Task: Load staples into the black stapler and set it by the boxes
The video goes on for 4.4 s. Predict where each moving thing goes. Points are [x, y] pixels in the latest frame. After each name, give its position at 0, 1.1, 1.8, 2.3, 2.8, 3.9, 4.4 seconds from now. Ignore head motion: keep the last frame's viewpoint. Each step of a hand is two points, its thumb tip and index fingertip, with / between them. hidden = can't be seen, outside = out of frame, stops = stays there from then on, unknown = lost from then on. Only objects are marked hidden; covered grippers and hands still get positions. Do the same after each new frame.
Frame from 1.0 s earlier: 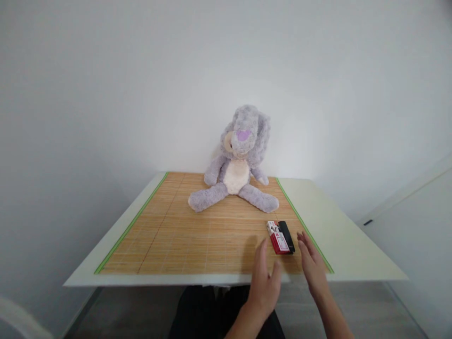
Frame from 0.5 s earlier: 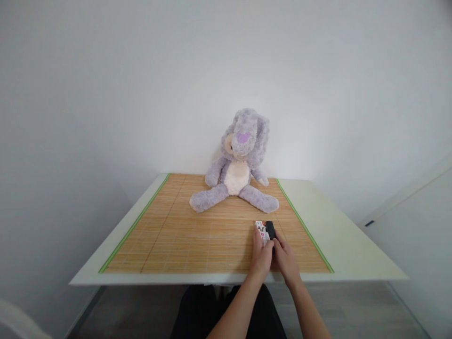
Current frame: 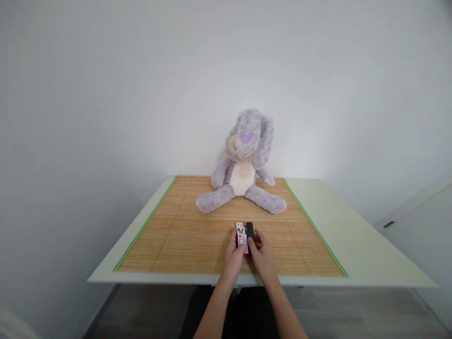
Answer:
black stapler: [251, 235] [266, 238] [266, 238] [265, 238] [266, 237] [241, 237] [242, 238]
red and white staple box with sliding tray: [244, 244] [235, 249] [235, 249] [235, 248] [231, 253] stops
red staple box with white label: hidden [225, 239] [207, 246] [210, 238] stops
red staple box with white label: hidden [222, 246] [220, 225] stops
left hand: [244, 245]/[239, 226] [229, 244]/[224, 238] [209, 250]/[203, 246] [228, 249]/[222, 237] [232, 260]/[237, 244] [237, 258]/[240, 243] [237, 258]/[239, 241]
right hand: [251, 239]/[254, 229] [265, 239]/[267, 231] [266, 239]/[268, 231] [265, 239]/[268, 231] [264, 241]/[268, 231] [243, 241]/[237, 233] [246, 230]/[243, 223]

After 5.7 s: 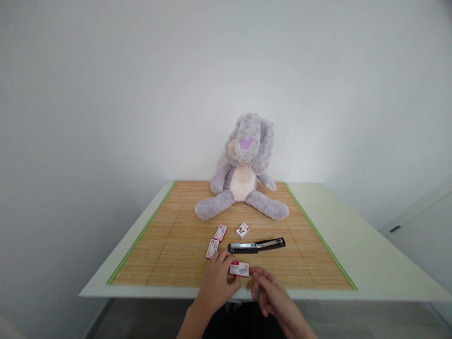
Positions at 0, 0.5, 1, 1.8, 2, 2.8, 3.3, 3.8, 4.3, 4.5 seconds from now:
left hand: [234, 277]/[239, 266] [239, 279]/[239, 261] [230, 276]/[232, 265] [234, 276]/[233, 249] [235, 277]/[233, 249] [230, 278]/[234, 267] stops
right hand: [254, 271]/[250, 274] [257, 274]/[257, 261] [260, 277]/[254, 265] [239, 247]/[238, 248] [238, 245]/[237, 246] [234, 269]/[231, 272] [238, 270]/[233, 273] [258, 275]/[255, 262] [248, 275]/[245, 273] [245, 277]/[243, 275]

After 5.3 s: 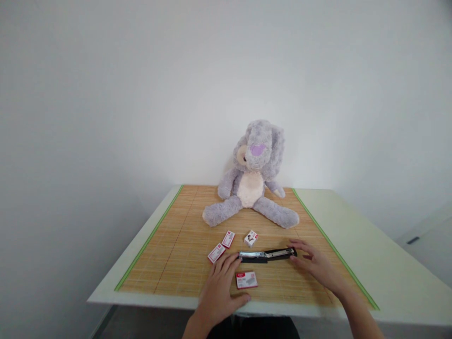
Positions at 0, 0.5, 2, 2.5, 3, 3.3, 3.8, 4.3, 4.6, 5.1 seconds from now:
red and white staple box with sliding tray: [246, 280] [246, 280] [226, 267] [224, 262] [225, 262] [225, 261] [225, 261] [206, 262] [189, 263] [188, 264]
red staple box with white label: [216, 252] [216, 252] [216, 252] [216, 252] [219, 253] [218, 253] [217, 253] [197, 258] [180, 260] [178, 262]
left hand: [248, 301]/[244, 260] [248, 297]/[244, 260] [226, 272]/[227, 265] [223, 267]/[223, 258] [224, 266]/[225, 254] [225, 266]/[225, 254] [226, 264]/[224, 250] [206, 264]/[203, 252] [190, 265]/[185, 254] [229, 255]/[232, 242]
right hand: [295, 257]/[290, 244] [287, 253]/[283, 245] [257, 258]/[254, 246] stops

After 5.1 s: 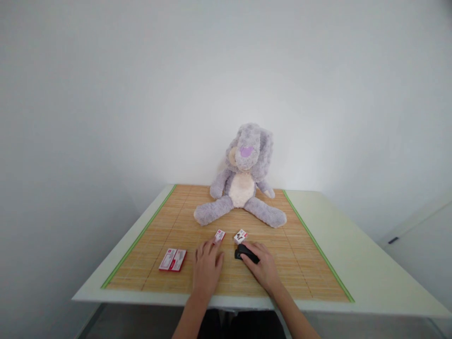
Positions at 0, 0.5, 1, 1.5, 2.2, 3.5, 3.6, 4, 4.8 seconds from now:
black stapler: [247, 253] [247, 253] [247, 254] [249, 254] [247, 254] [211, 256] [205, 254] [189, 255] [187, 254]
small white box with black picture: [240, 236] [240, 236] [240, 236] [242, 234] [187, 239] [181, 242] stops
red staple box with white label: [219, 236] [187, 239] [176, 240] stops
left hand: [218, 253]/[221, 241] [189, 249]/[190, 239] [182, 251]/[178, 241] [240, 242]/[246, 234] [188, 247]/[193, 238] [175, 253]/[174, 240] [175, 253]/[175, 240] [175, 253]/[177, 239] [177, 253]/[179, 240]
right hand: [245, 255]/[242, 244] [245, 255]/[243, 244] [245, 256]/[243, 244] [245, 256]/[243, 244] [245, 256]/[243, 245] [217, 275]/[214, 259] [208, 274]/[206, 260] [189, 276]/[191, 257] [187, 276]/[190, 255]

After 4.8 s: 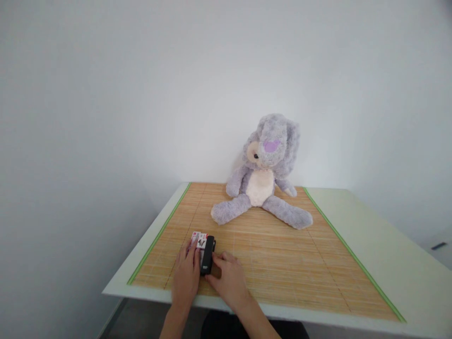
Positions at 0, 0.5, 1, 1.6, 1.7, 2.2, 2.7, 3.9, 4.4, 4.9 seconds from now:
left hand: [197, 252]/[198, 240] [228, 260]/[229, 244] [260, 262]/[249, 240] stops
right hand: [209, 278]/[211, 255] [269, 258]/[270, 241] [266, 263]/[275, 242] unknown

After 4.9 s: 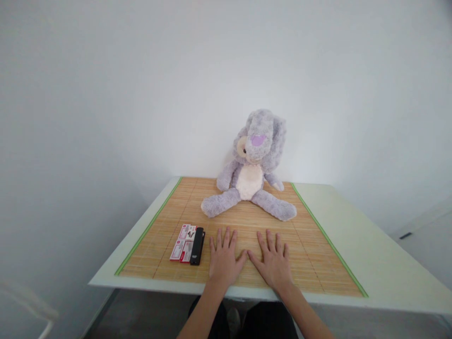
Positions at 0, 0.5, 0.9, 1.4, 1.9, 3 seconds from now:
black stapler: [197, 246] [197, 246] [197, 246] [197, 246] [197, 246] [240, 237]
left hand: [247, 251]/[238, 231] [246, 251]/[238, 231] [245, 251]/[238, 231] [244, 252]/[239, 233] [240, 267]/[245, 248] [233, 259]/[239, 246]

